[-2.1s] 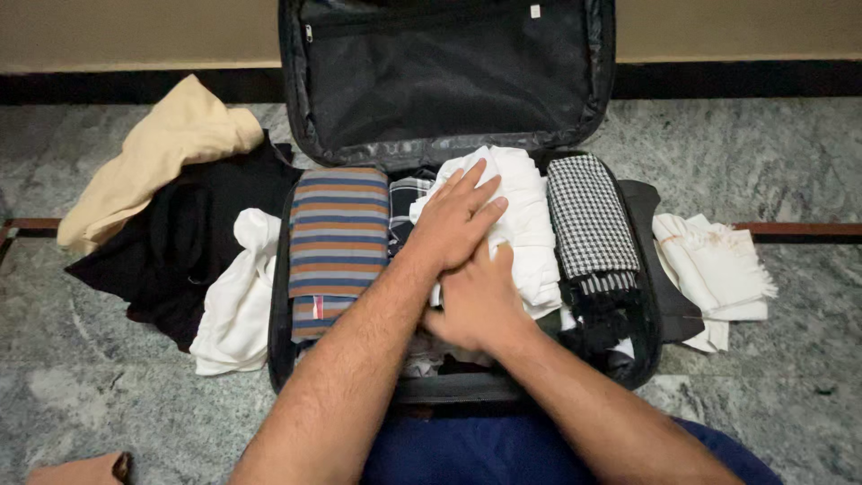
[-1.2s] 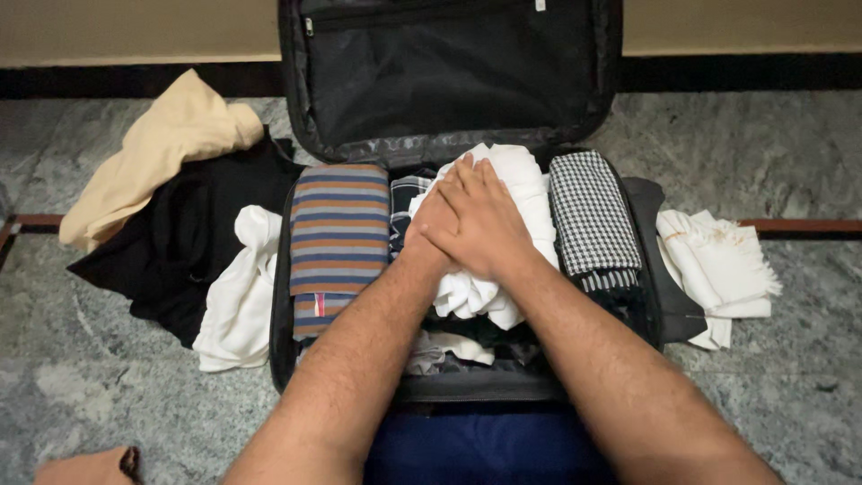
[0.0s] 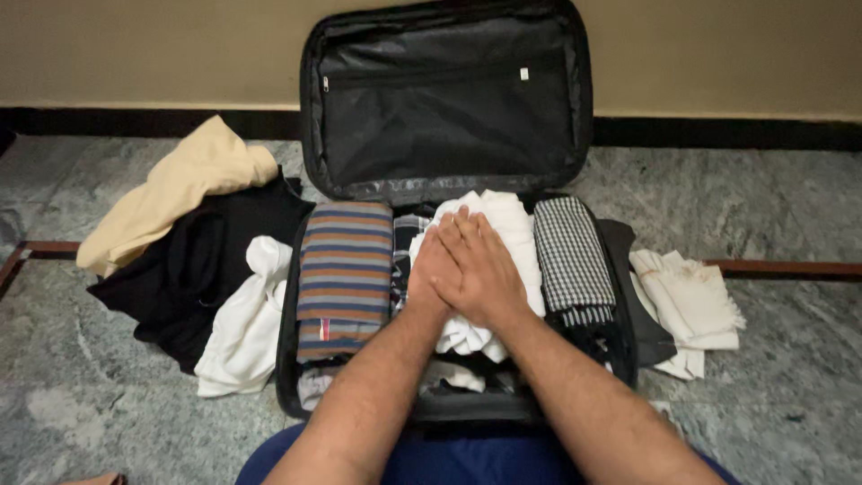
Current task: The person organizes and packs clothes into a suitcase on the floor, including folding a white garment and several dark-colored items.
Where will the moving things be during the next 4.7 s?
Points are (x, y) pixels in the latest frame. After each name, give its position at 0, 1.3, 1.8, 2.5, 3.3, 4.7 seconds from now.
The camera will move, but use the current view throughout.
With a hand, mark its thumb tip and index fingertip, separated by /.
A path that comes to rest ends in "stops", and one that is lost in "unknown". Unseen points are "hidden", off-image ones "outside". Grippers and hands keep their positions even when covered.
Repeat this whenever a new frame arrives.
small bright white garment: (485, 279) (473, 276) (466, 270) (475, 303) (479, 348) (479, 360)
left hand: (482, 260)/(480, 215) (476, 379)/(450, 301) (437, 353)/(434, 328) (356, 294)/(370, 268) (453, 362)/(424, 315) (463, 393)/(437, 374)
right hand: (433, 276)/(443, 220) (442, 283)/(470, 229) (438, 286)/(467, 213) (497, 322)/(513, 263) (516, 363)/(501, 323) (514, 379)/(502, 370)

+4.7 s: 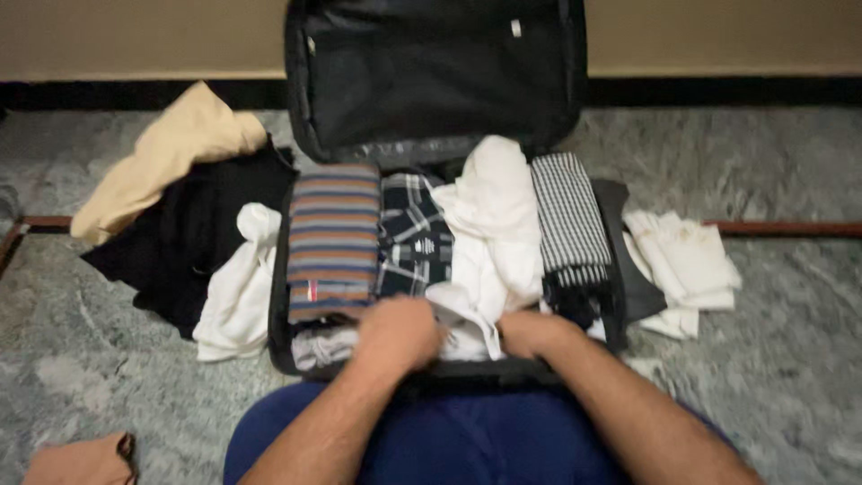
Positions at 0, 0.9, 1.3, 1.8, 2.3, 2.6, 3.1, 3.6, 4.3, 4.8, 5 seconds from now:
off-white cloth garment: (238, 288) (238, 288) (238, 288) (238, 288) (238, 288) (238, 288) (210, 246) (230, 250) (414, 195) (464, 236) (463, 245)
left hand: (447, 354)/(423, 337) (460, 376)/(447, 364) (479, 382)/(458, 364) (471, 341)/(460, 303) (430, 337)/(419, 295) (297, 332)/(256, 268) (221, 295)/(189, 255) (228, 295)/(224, 281) (382, 248)/(380, 198) (431, 284)/(394, 235) (399, 274)/(386, 261)
right hand: (503, 342)/(492, 334) (480, 339)/(483, 345) (472, 353)/(478, 360) (461, 326)/(476, 312) (442, 320)/(436, 284) (305, 316)/(274, 265) (229, 272)/(197, 244) (222, 274)/(215, 265) (429, 253)/(394, 218) (477, 284)/(476, 238) (521, 256)/(527, 209)

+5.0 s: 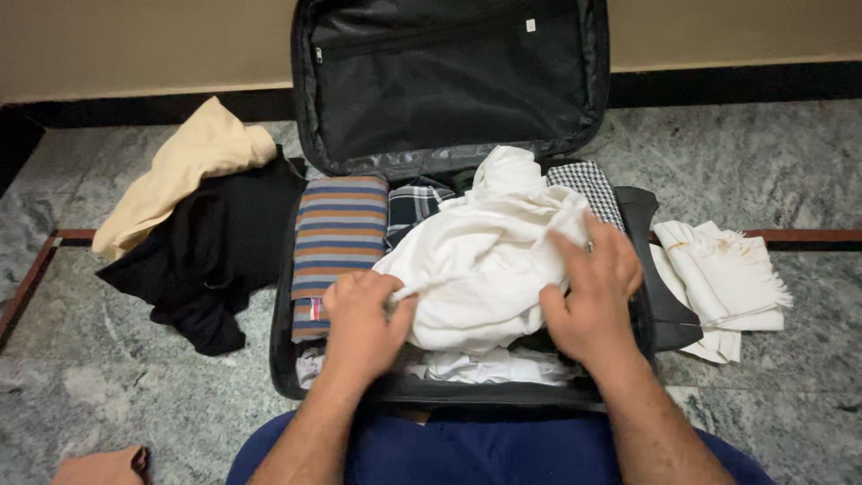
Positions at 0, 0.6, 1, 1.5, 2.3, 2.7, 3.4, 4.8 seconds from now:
off-white cloth garment: (481, 273) (475, 275) (466, 285) (493, 281) (444, 273) (443, 272) (452, 286) (483, 272)
left hand: (413, 304)/(400, 290) (383, 298)/(370, 249) (395, 281)/(390, 281) (418, 272)/(406, 282) (431, 278)/(424, 251) (367, 263)/(408, 239) (403, 272)/(397, 243) (384, 254)/(379, 237)
right hand: (543, 288)/(550, 237) (562, 250)/(574, 216) (547, 258)/(578, 216) (593, 232)/(585, 220) (473, 336)/(473, 317) (540, 281)/(528, 242) (512, 335)/(508, 262) (590, 252)/(591, 222)

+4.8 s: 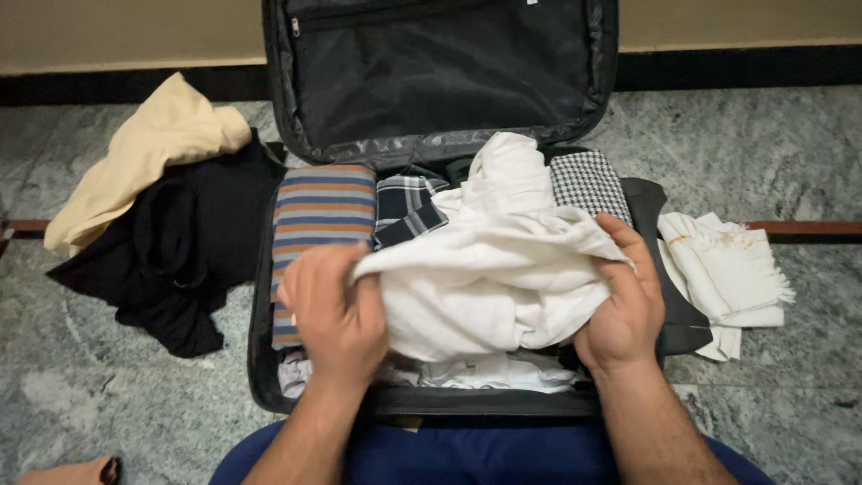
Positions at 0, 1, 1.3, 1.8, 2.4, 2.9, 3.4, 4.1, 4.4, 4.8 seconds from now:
off-white cloth garment: (482, 283) (435, 286) (434, 271) (435, 272) (450, 303) (476, 278) (462, 266) (491, 264) (494, 265) (519, 265)
left hand: (369, 268)/(363, 251) (276, 275)/(275, 255) (505, 355)/(520, 307) (505, 344)/(459, 257) (352, 290)/(391, 262) (387, 275)/(364, 223) (367, 266)/(384, 242) (468, 380)/(485, 287) (474, 357)/(485, 274) (450, 330)/(477, 290)
right hand: (601, 259)/(602, 226) (507, 299)/(523, 255) (503, 323)/(527, 283) (575, 330)/(502, 304) (601, 269)/(537, 234) (548, 276)/(557, 222) (579, 261)/(562, 225) (575, 253)/(582, 209) (581, 255)/(590, 212) (583, 255)/(594, 212)

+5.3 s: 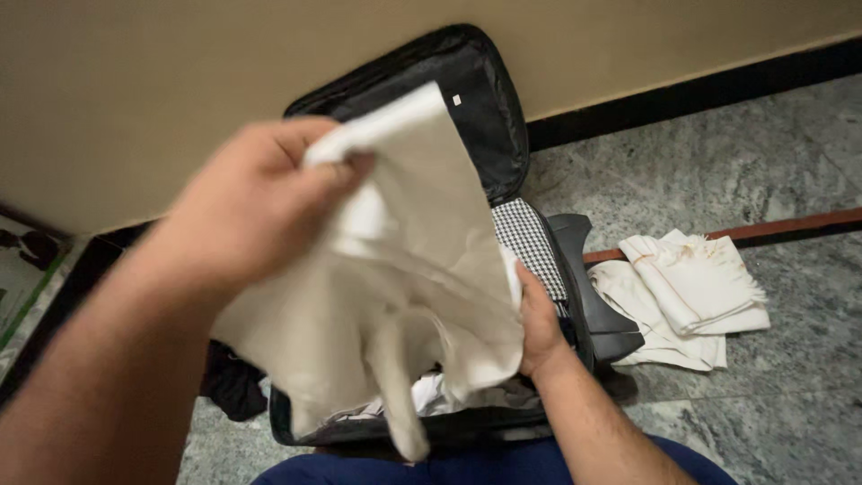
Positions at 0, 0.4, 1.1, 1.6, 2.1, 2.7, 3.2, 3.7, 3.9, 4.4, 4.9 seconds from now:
off-white cloth garment: (397, 269) (433, 294) (414, 304) (395, 311) (397, 311) (410, 303) (442, 295) (451, 294) (452, 294) (439, 299) (465, 283)
left hand: (360, 172)/(356, 189) (277, 272)/(289, 287) (263, 330)/(271, 318) (300, 337)/(291, 332) (301, 326)/(306, 316) (296, 322)/(324, 285) (387, 336)/(356, 298) (400, 326)/(368, 298) (383, 319)/(368, 292) (361, 319)/(354, 283) (447, 335)/(462, 295)
right hand: (516, 265)/(471, 257) (561, 237)/(499, 226) (517, 285)/(514, 242) (475, 291)/(500, 233) (372, 361)/(375, 317) (415, 334)/(388, 322) (425, 335)/(434, 293) (441, 310)/(449, 260) (442, 314)/(452, 273) (426, 332)/(444, 284) (492, 311)/(457, 287)

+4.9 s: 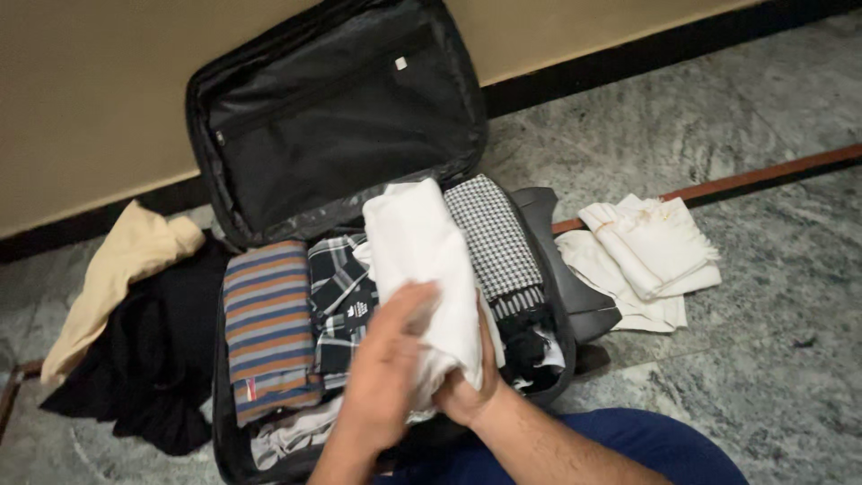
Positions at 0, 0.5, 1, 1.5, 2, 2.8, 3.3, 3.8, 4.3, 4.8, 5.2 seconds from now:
small bright white garment: (368, 407) (368, 407) (368, 407) (368, 407) (368, 407) (368, 407) (368, 407) (368, 407) (368, 407) (356, 393) (364, 385)
off-white cloth garment: (428, 276) (375, 331) (312, 339) (379, 370) (315, 351) (369, 288) (372, 296) (371, 373) (488, 283) (477, 341) (506, 342)
left hand: (415, 339)/(427, 291) (356, 312)/(382, 304) (329, 371)/(300, 333) (357, 376)/(285, 310) (295, 344)/(260, 311) (345, 422)/(338, 365) (367, 395)/(362, 355) (413, 475)/(407, 402) (431, 424)/(432, 375) (481, 365)/(499, 362) (445, 363)/(448, 365)
right hand: (459, 302)/(419, 279) (423, 327)/(363, 335) (354, 427)/(373, 322) (409, 345)/(380, 313) (378, 354)/(376, 295) (381, 334)/(372, 311) (385, 330)/(374, 304) (418, 370)/(361, 353) (488, 321)/(497, 294) (468, 348)/(496, 307) (500, 345)/(502, 308)

